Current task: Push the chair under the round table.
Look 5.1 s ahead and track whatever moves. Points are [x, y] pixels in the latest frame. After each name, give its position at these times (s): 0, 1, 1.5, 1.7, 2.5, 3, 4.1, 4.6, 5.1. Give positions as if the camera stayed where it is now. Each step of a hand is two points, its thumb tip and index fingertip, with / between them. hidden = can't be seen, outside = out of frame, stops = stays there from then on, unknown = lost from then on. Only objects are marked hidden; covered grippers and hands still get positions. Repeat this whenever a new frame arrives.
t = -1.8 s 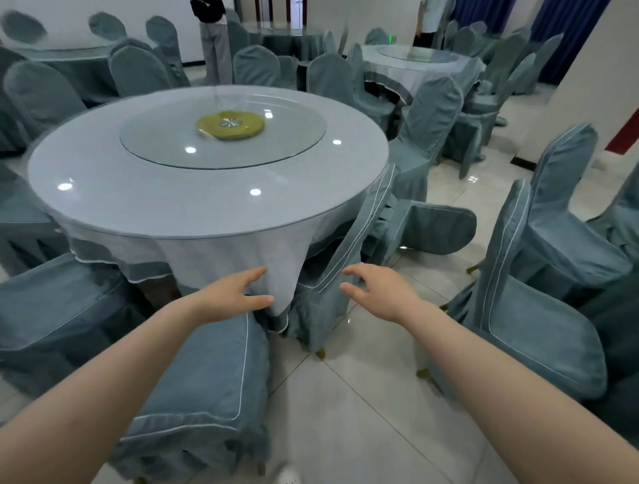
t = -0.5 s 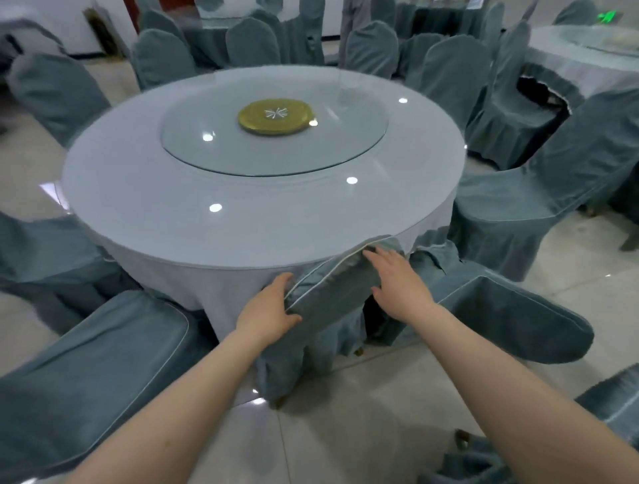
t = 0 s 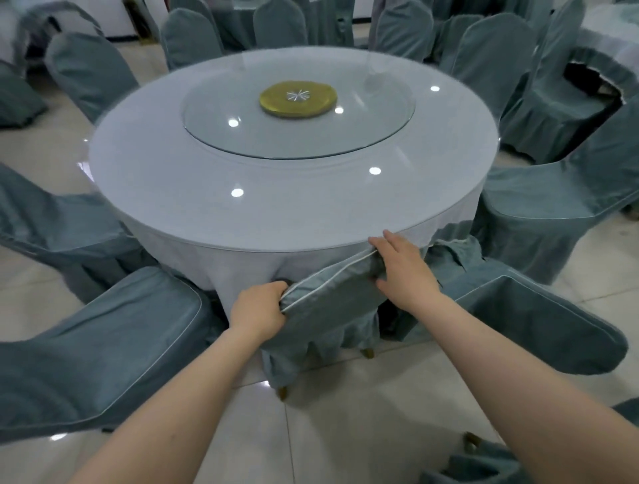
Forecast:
grey-green covered banquet chair: [327, 309] [300, 355] [293, 348] [293, 348] [293, 348] [293, 348] [293, 348] [293, 348] [287, 364]
left hand: [278, 309]/[285, 302] [205, 366]/[219, 347] [233, 292]/[225, 258] [244, 248]/[234, 218] [281, 203]/[256, 188] [299, 193]/[280, 175] [292, 196]/[273, 180] [296, 275]/[258, 267] [307, 314]/[251, 368]
right hand: [377, 278]/[372, 237] [318, 347]/[324, 326] [299, 264]/[305, 260] [301, 228]/[308, 221] [315, 184]/[308, 173] [322, 181]/[319, 172] [303, 184]/[294, 174] [305, 248]/[283, 242] [342, 293]/[309, 286]

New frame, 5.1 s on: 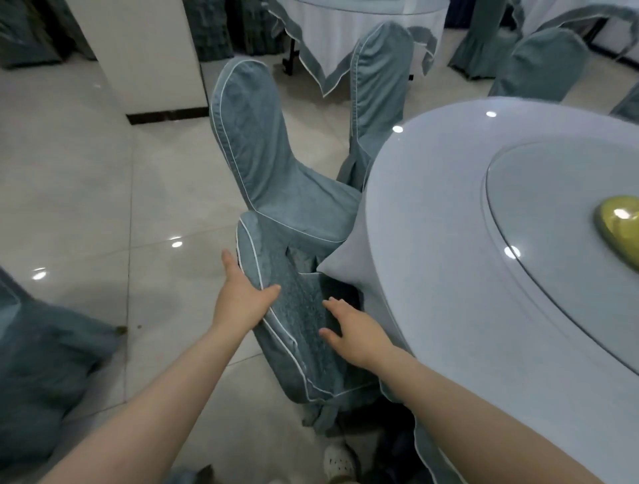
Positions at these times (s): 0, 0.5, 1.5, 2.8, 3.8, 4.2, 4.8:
grey-green covered banquet chair: [298, 324] [300, 328] [252, 365] [271, 370] stops
left hand: [277, 286]/[225, 247] [257, 288]/[253, 274] [121, 351]/[112, 337] [296, 474]/[286, 409] outside outside outside
right hand: [318, 327]/[323, 294] [343, 311]/[346, 279] [302, 333]/[302, 299] outside/[436, 438] outside outside outside

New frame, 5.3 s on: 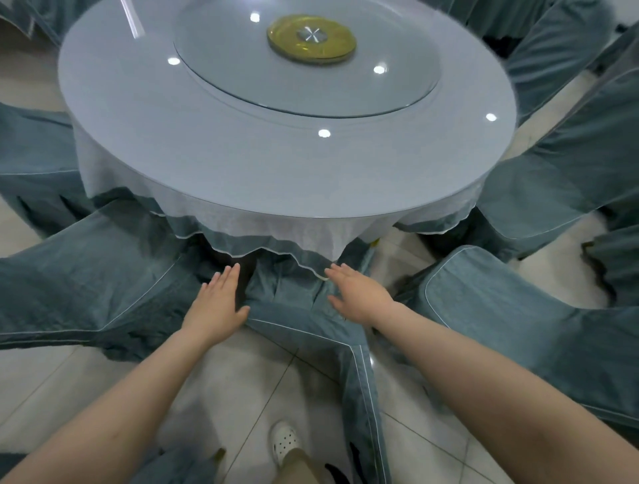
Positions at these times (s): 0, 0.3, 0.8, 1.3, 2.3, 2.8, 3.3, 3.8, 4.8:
grey-green covered banquet chair: [315, 314] [315, 314] [315, 314] [315, 314] [319, 311] [319, 308] [324, 324] [319, 340] [264, 344]
left hand: [249, 302]/[233, 259] [272, 300]/[257, 257] [320, 328]/[289, 293] [356, 453]/[307, 443] outside outside outside outside [179, 441]/[165, 449]
right hand: [328, 293]/[325, 263] [351, 292]/[347, 262] [376, 292]/[359, 267] [383, 358]/[356, 338] [389, 473]/[366, 471] [380, 460]/[373, 462] outside [366, 470]/[344, 468] [282, 354]/[279, 335]

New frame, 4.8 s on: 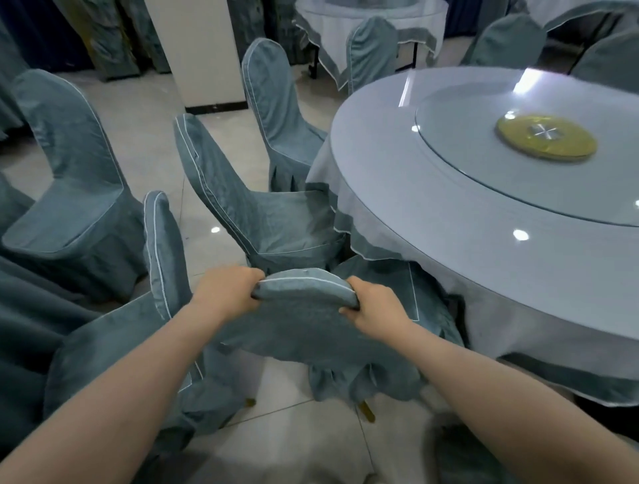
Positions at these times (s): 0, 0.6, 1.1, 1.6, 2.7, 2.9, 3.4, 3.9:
grey-green covered banquet chair: [334, 324] [343, 323] [353, 343] [362, 347] [351, 344] [354, 344] [344, 350] [349, 366]
left hand: [259, 295]/[253, 289] [269, 286]/[275, 282] [301, 320]/[313, 315] [316, 356]/[335, 343] [281, 346]/[292, 340] [289, 352]/[298, 344] [288, 382]/[305, 344] [371, 443]/[400, 383]
right hand: [340, 307]/[348, 294] [334, 342]/[342, 327] [361, 383]/[371, 360] [382, 426]/[397, 400] [334, 429]/[349, 422] [335, 434]/[352, 426] [337, 459]/[362, 451] outside/[473, 454]

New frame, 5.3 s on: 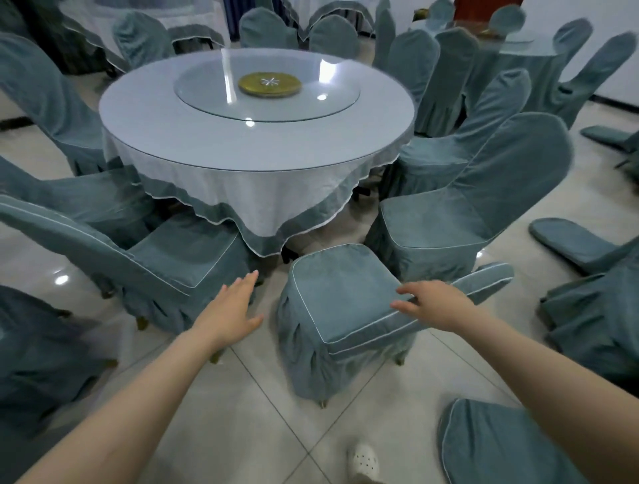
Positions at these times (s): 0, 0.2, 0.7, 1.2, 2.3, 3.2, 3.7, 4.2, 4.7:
grey-green covered banquet chair: [349, 319] [354, 313] [360, 316] [350, 309] [179, 399] stops
grey-green covered banquet chair: [464, 210] [464, 210] [464, 210] [464, 210] [464, 210] [464, 210] [464, 210] [454, 216] [448, 219]
left hand: [265, 311]/[255, 265] [301, 311]/[288, 265] [453, 315]/[421, 277] [431, 295]/[417, 275] [418, 190]/[399, 183] [489, 112]/[471, 106] [500, 101]/[484, 95] [534, 121]/[513, 121] [555, 131]/[545, 125]
right hand: [389, 303]/[396, 290] [418, 311]/[420, 292] [472, 292]/[471, 280] [453, 284]/[451, 271] [450, 190]/[442, 191] [519, 115]/[512, 115] [523, 109]/[513, 111] [540, 121]/[531, 127] [551, 129]/[533, 126]

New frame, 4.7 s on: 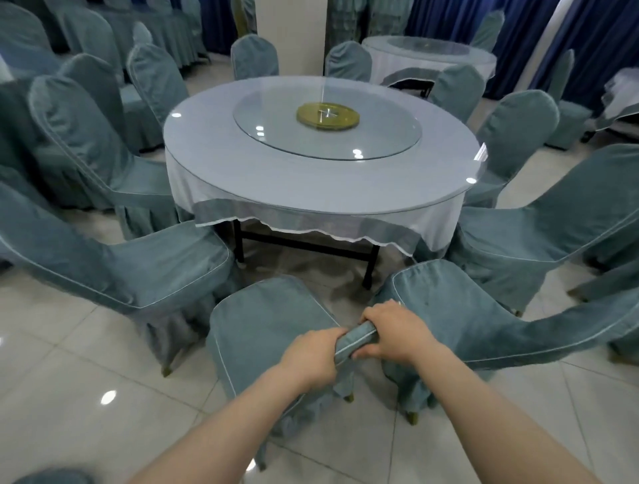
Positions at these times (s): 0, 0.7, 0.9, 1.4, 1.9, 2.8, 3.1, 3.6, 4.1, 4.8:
grey-green covered banquet chair: [285, 354] [300, 354] [303, 356] [296, 356] [291, 358] [294, 344] stops
grey-green covered banquet chair: [474, 324] [474, 324] [474, 324] [474, 324] [474, 324] [474, 324] [474, 324] [490, 330] stops
left hand: [344, 366]/[355, 341] [308, 370]/[339, 353] [297, 368]/[331, 356] [272, 361]/[305, 351] [251, 365]/[284, 357] [471, 305]/[452, 278] [517, 280]/[498, 261] [593, 289]/[567, 281] outside outside/[626, 317]
right hand: [350, 357]/[362, 329] [327, 367]/[363, 344] [317, 366]/[356, 344] [287, 365]/[331, 349] [268, 369]/[315, 357] [533, 313]/[532, 302] [591, 287]/[585, 278] [632, 278]/[618, 287] outside/[632, 298] outside

